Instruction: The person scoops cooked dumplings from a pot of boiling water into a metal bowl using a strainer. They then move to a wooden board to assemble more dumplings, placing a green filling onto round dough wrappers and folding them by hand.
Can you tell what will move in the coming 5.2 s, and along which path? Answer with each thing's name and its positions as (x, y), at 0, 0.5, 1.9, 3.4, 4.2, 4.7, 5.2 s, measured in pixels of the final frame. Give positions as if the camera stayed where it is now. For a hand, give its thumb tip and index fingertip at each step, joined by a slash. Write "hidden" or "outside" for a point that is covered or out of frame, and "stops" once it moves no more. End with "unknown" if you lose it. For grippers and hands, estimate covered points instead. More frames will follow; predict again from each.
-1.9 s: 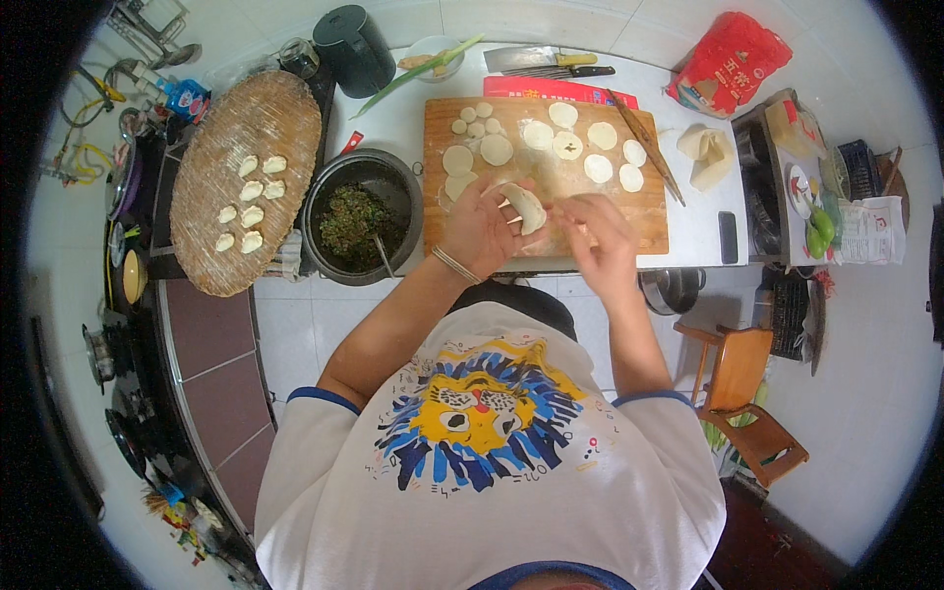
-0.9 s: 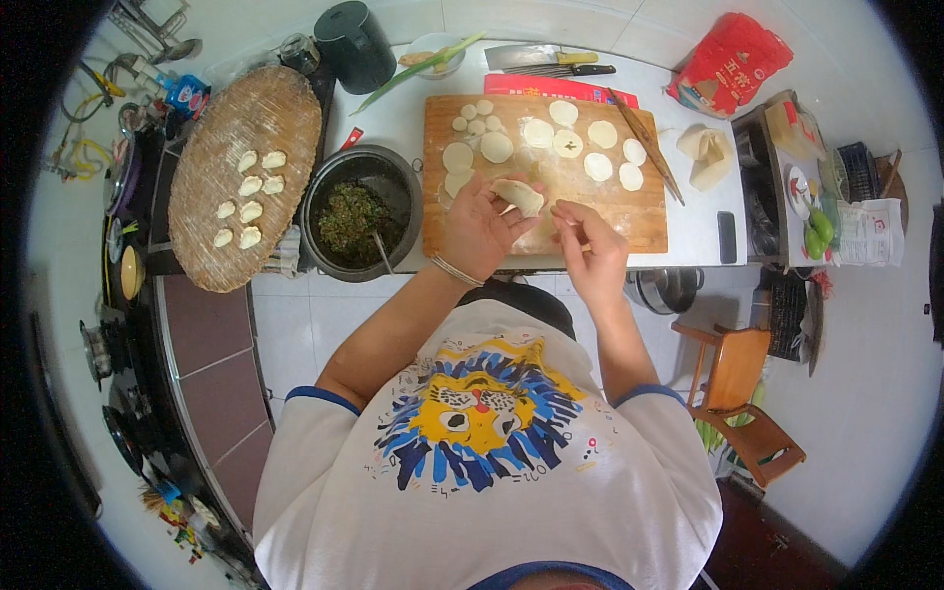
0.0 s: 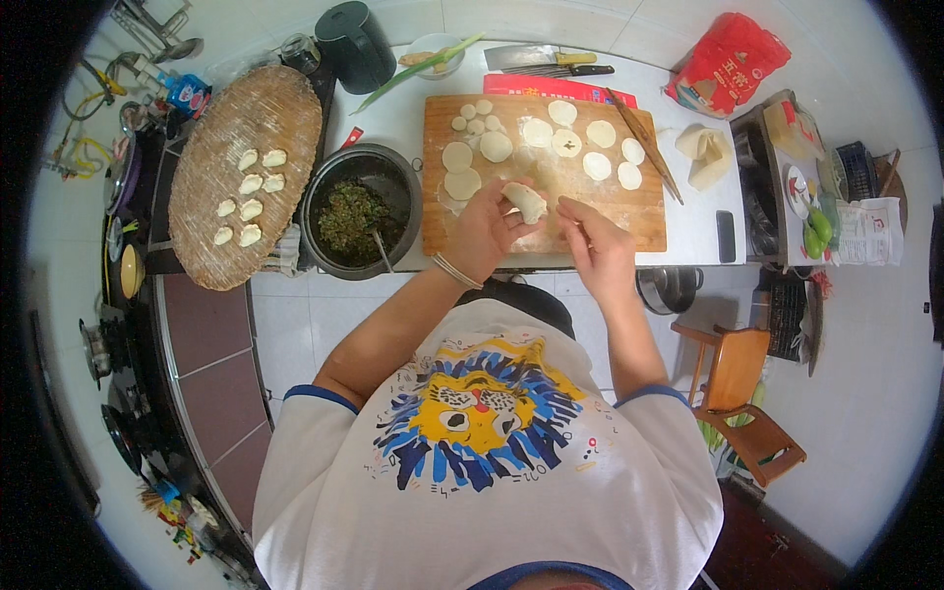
folded dumpling: (525, 202) (536, 215) (538, 227) (536, 226) (295, 197) (224, 181) (222, 185)
left hand: (492, 179)/(529, 183) (511, 191)/(542, 196) (526, 189)/(551, 210) (517, 175)/(553, 211) (291, 224)/(320, 211) (234, 284)/(261, 264) (270, 235)/(301, 223)
right hand: (567, 224)/(563, 207) (556, 225)/(558, 214) (564, 225)/(557, 217) (565, 211)/(555, 191) (317, 195)/(307, 180) (238, 180)/(233, 170) (312, 150)/(312, 135)

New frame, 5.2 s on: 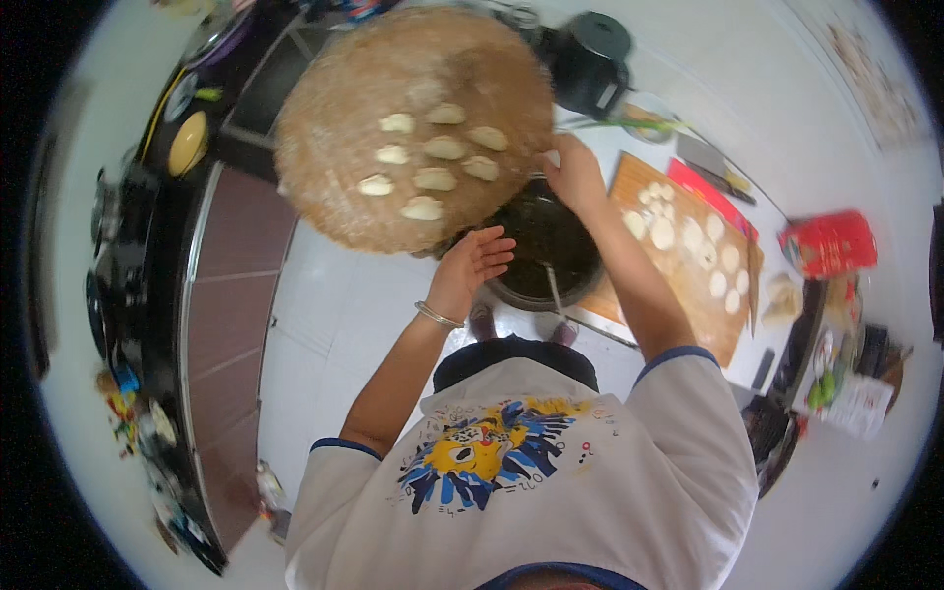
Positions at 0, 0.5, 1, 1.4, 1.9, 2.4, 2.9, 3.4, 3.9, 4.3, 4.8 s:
round dough wrapper: (634, 224) (634, 224) (634, 224) (627, 227) (674, 297) (544, 290) (499, 285) (498, 286) (497, 286) (504, 284) (586, 281)
metal spoon: (553, 286) (553, 286) (553, 286) (553, 286) (553, 286) (553, 286) (552, 263) (561, 269) (574, 275) (579, 262) (615, 249)
left hand: (472, 232)/(502, 231) (636, 277)/(637, 270) (619, 308)/(615, 297) (604, 317)/(601, 305) (645, 314)/(653, 279) (532, 280)/(543, 265) (487, 276)/(498, 267) (487, 279)/(496, 267) (487, 280)/(495, 266) (486, 271)/(502, 263) (547, 249)/(581, 248)
right hand: (542, 159)/(546, 142) (649, 267)/(654, 260) (629, 217)/(628, 209) (627, 216)/(625, 210) (668, 296)/(667, 288) (590, 308)/(585, 285) (565, 267)/(561, 257) (574, 270)/(573, 266) (582, 272)/(579, 270) (606, 245)/(596, 250) (665, 269)/(655, 262)

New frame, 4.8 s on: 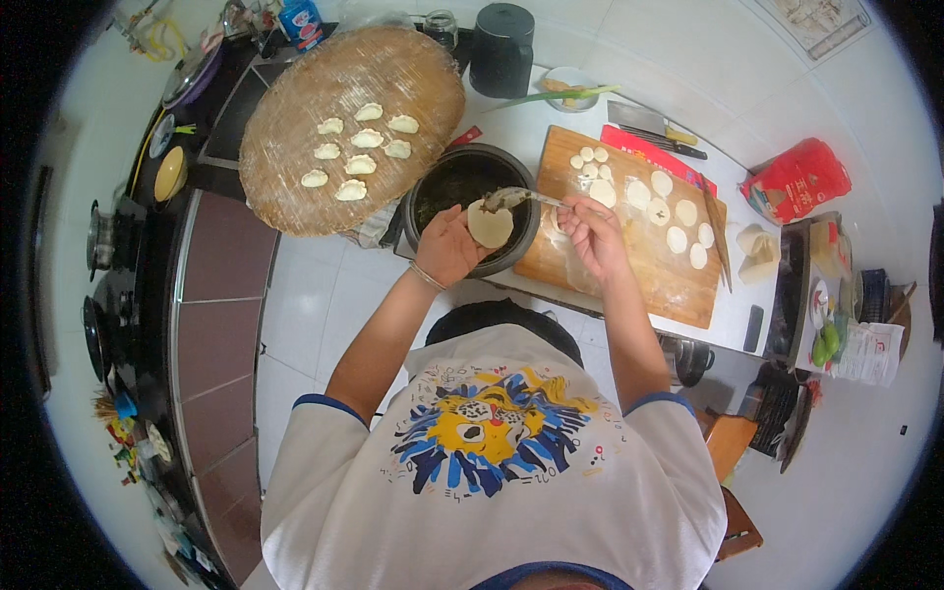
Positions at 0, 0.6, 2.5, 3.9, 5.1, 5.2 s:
round dough wrapper: (490, 223) (518, 220) (464, 230) (431, 261) stops
metal spoon: (524, 195) (544, 223) (524, 195) (497, 229) stops
left hand: (456, 205)/(495, 203) (477, 195)/(527, 203) (432, 212)/(469, 214) (405, 247)/(435, 246) stops
right hand: (582, 206)/(570, 201) (591, 226)/(581, 219) (564, 199)/(557, 197) (513, 222)/(510, 222) (514, 216)/(508, 220) (521, 210)/(514, 216)

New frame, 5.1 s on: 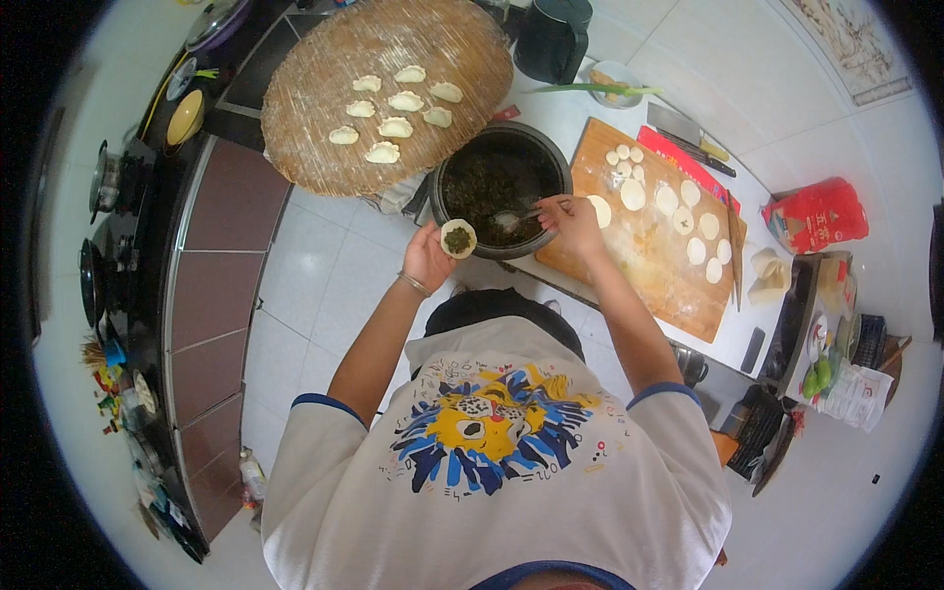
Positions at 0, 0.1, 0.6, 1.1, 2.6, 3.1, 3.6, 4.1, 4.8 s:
round dough wrapper: (457, 237) (457, 237) (501, 207) (531, 204) (495, 200) (514, 204) (514, 202) (517, 201) (634, 236)
metal spoon: (525, 215) (528, 212) (550, 187) (572, 203) (552, 184) (558, 208) (569, 177) (525, 228) (543, 238)
left hand: (431, 220)/(460, 223) (432, 220)/(462, 223) (465, 182)/(508, 189) (492, 173)/(540, 184) (460, 176)/(501, 182) (474, 175)/(521, 184) (475, 173)/(519, 181) (478, 172)/(521, 181) (607, 196)/(643, 219)
right hand: (547, 202)/(540, 206) (556, 198)/(547, 203) (607, 197)/(594, 190) (623, 213)/(613, 206) (608, 202)/(595, 196) (608, 216)/(598, 210) (635, 200)/(619, 193) (529, 248)/(529, 234) (646, 271)/(650, 259)

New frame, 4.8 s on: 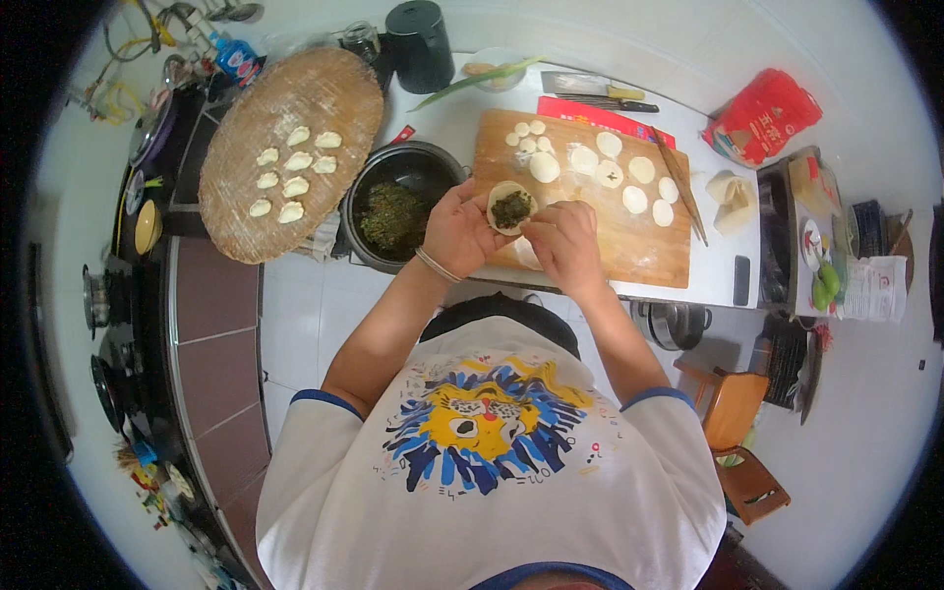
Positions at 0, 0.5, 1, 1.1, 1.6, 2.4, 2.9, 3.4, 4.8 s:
round dough wrapper: (510, 208) (590, 216) (601, 219) (601, 219) (603, 219) (600, 227) (594, 225) stops
left hand: (470, 181)/(518, 189) (553, 183)/(596, 201) (568, 185)/(607, 203) (568, 186)/(608, 203) (573, 185)/(609, 203) (577, 196)/(608, 210) (567, 196)/(603, 213) (565, 196)/(602, 212) (568, 203)/(594, 213)
right hand: (537, 239)/(531, 225) (609, 254)/(610, 240) (623, 253)/(626, 240) (621, 254)/(625, 239) (622, 249)/(622, 240) (616, 255)/(621, 244) (613, 257)/(614, 243) (613, 256)/(614, 242) (612, 228)/(611, 215)

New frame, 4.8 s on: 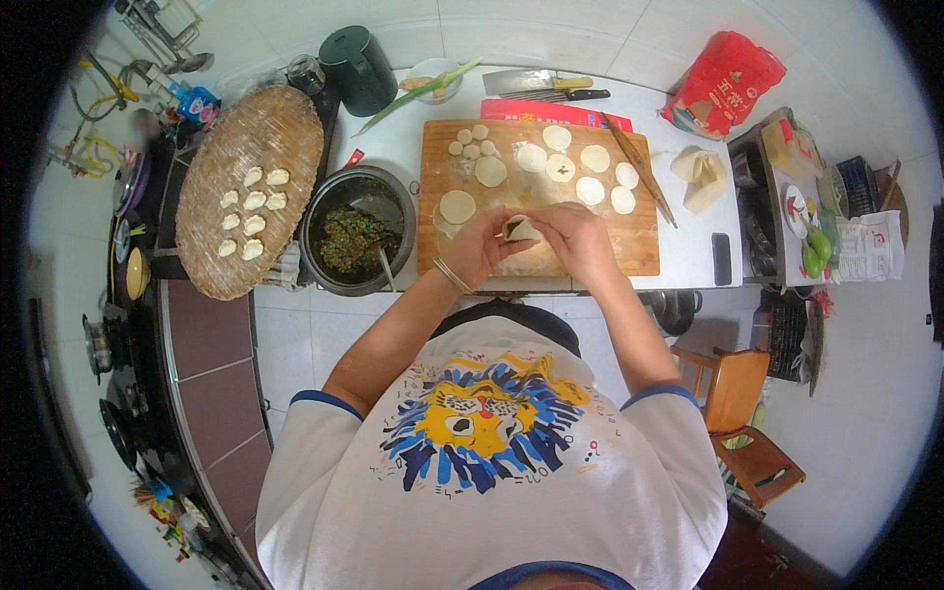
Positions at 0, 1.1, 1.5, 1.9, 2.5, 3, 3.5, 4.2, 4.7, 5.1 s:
round dough wrapper: (522, 229) (521, 233) (523, 234) (522, 237) (523, 239) (531, 225) (541, 231) (544, 245) stops
left hand: (497, 207)/(527, 213) (493, 209)/(526, 218) (501, 213)/(530, 219) (505, 216)/(532, 222) (509, 216)/(534, 220) (500, 203)/(536, 211) (519, 210)/(544, 218) (530, 225)/(548, 231) (525, 216)/(551, 226) (523, 217)/(542, 236)
right hand: (542, 227)/(538, 213) (545, 242)/(549, 238) (545, 240)/(551, 237) (545, 241)/(550, 235) (547, 242)/(547, 231) (551, 234)/(550, 223) (552, 236)/(556, 221) (550, 244)/(555, 227) (552, 237)/(555, 231) (547, 238)/(548, 227)

